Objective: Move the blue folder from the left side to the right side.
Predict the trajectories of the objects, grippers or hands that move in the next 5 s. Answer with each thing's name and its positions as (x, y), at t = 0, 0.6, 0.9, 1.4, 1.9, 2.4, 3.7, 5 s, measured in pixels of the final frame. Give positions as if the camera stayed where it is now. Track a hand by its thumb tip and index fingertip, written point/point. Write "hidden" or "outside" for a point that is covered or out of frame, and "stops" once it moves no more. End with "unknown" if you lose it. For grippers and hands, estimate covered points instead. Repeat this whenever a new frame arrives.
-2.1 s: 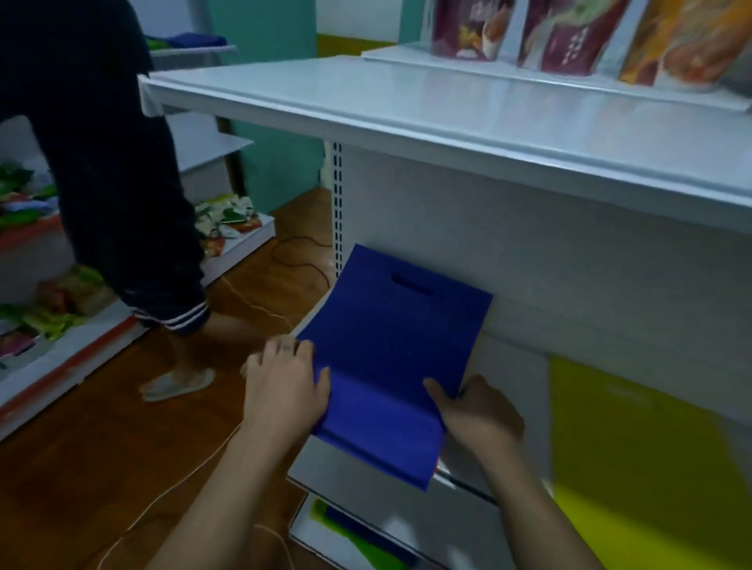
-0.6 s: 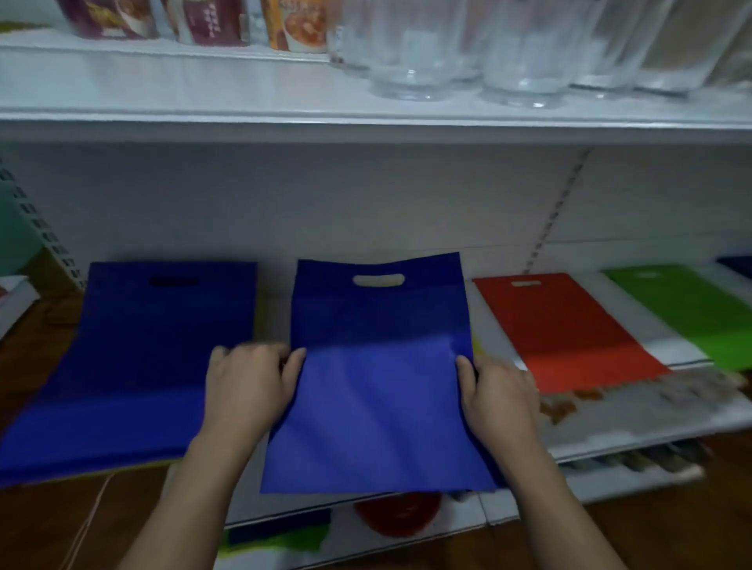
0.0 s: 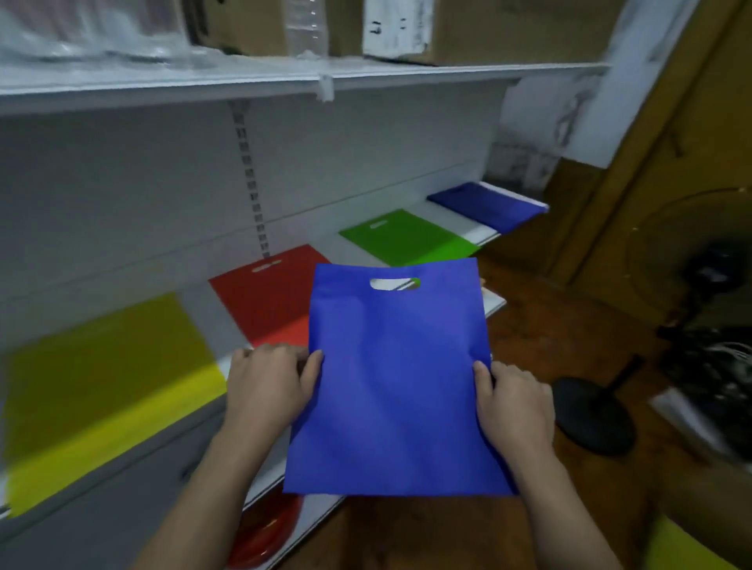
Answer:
blue non-woven bag with cut-out handle: (398, 378) (508, 331) (515, 279) (494, 235) (473, 230) (472, 232) hidden hidden
left hand: (317, 349)/(296, 379) (455, 281)/(441, 295) (474, 230)/(460, 244) (472, 205)/(462, 216) (472, 203)/(459, 214) (470, 207)/(457, 216) (375, 376)/(355, 400) outside
right hand: (481, 358)/(482, 387) (591, 315)/(594, 339) (579, 252)/(583, 269) (545, 201)/(550, 213) (506, 189)/(511, 195) (504, 191)/(506, 193) (384, 309)/(362, 300) outside

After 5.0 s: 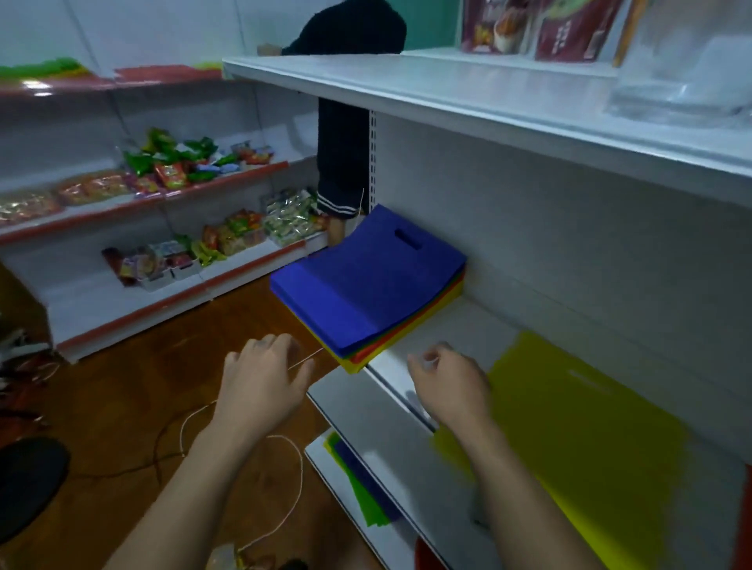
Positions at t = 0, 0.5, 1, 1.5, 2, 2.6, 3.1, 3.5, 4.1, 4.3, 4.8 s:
blue non-woven bag with cut-out handle: (368, 277) (369, 281) (368, 288) (371, 298) (467, 384) outside hidden hidden hidden hidden hidden
left hand: (315, 352)/(300, 339) (324, 263)/(316, 254) (342, 267)/(321, 264) (355, 258)/(339, 269) (435, 314)/(403, 321) outside unknown
right hand: (414, 353)/(427, 357) (391, 292)/(408, 315) (397, 304)/(398, 324) (420, 312)/(423, 342) (575, 450)/(563, 488) unknown

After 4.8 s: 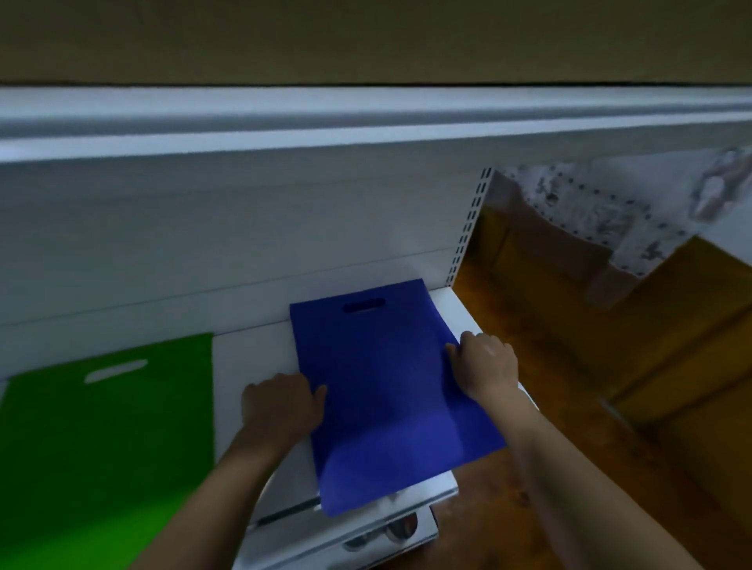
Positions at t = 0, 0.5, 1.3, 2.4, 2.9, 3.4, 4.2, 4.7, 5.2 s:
blue non-woven bag with cut-out handle: (385, 385) (386, 385) (394, 357) stops
left hand: (324, 377)/(296, 404) (320, 383)/(301, 397) (51, 491)/(29, 506) unknown
right hand: (448, 336)/(463, 351) (446, 343)/(456, 342) (182, 408)/(200, 366) unknown

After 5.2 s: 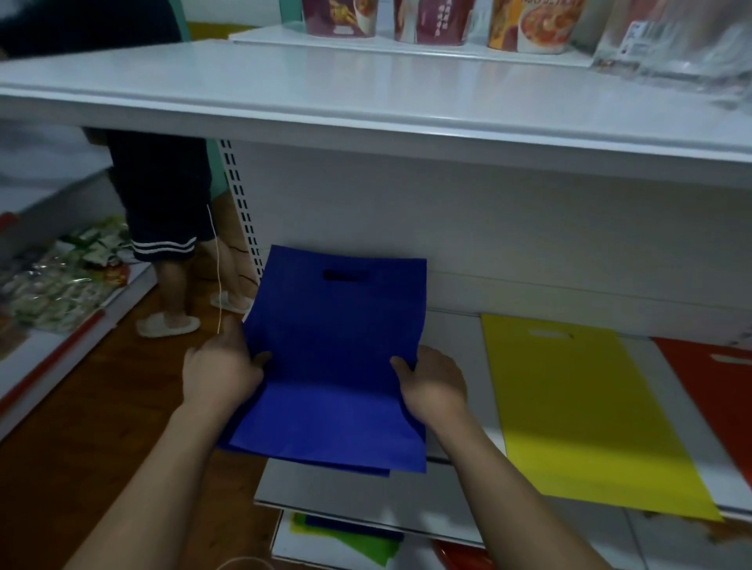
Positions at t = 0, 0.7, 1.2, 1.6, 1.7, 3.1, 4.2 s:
blue non-woven bag with cut-out handle: (333, 356) (340, 364) (397, 365) (588, 434) (664, 467) outside outside
left hand: (268, 348)/(242, 335) (288, 336)/(273, 342) (321, 318)/(304, 347) (495, 371)/(460, 400) (563, 385)/(529, 414) outside outside
right hand: (394, 351)/(401, 361) (396, 358)/(414, 356) (486, 354)/(499, 392) (719, 440)/(713, 467) outside outside outside

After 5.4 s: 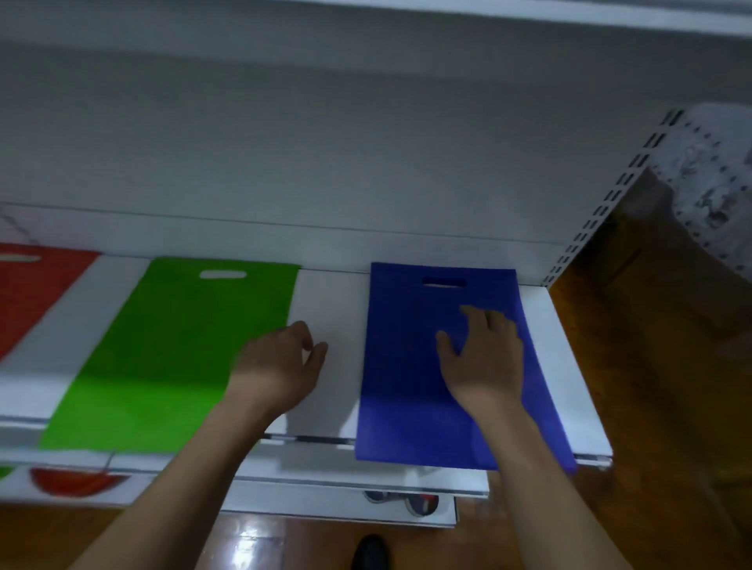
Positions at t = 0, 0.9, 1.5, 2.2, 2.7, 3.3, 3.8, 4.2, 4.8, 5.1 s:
left hand: (326, 336)/(310, 345) outside outside outside outside outside outside outside outside outside
right hand: (444, 327)/(467, 299) outside outside outside outside outside outside outside outside outside

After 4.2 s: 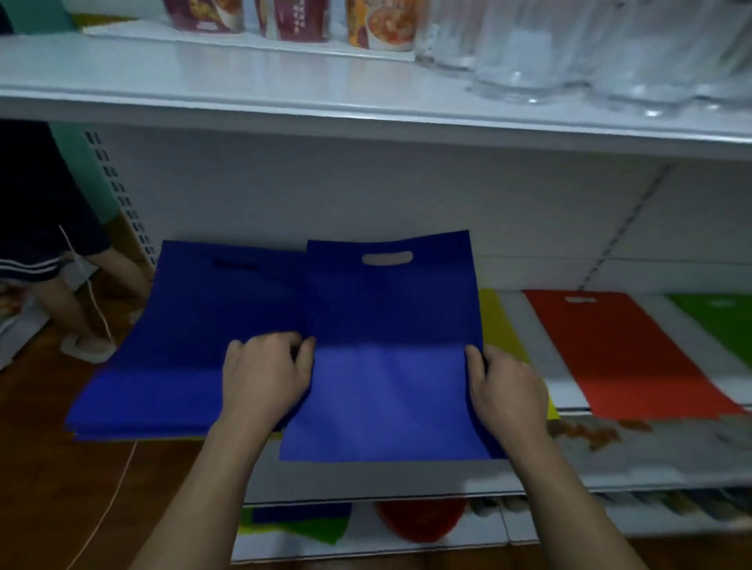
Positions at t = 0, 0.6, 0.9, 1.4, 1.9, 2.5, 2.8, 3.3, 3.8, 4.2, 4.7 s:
blue non-woven bag with cut-out handle: (391, 347) outside outside outside outside outside outside outside outside outside hidden
left hand: (308, 337)/(297, 369) (739, 429)/(712, 447) outside outside outside outside outside outside outside outside outside
right hand: (472, 346)/(483, 378) outside outside outside outside outside outside outside outside outside outside

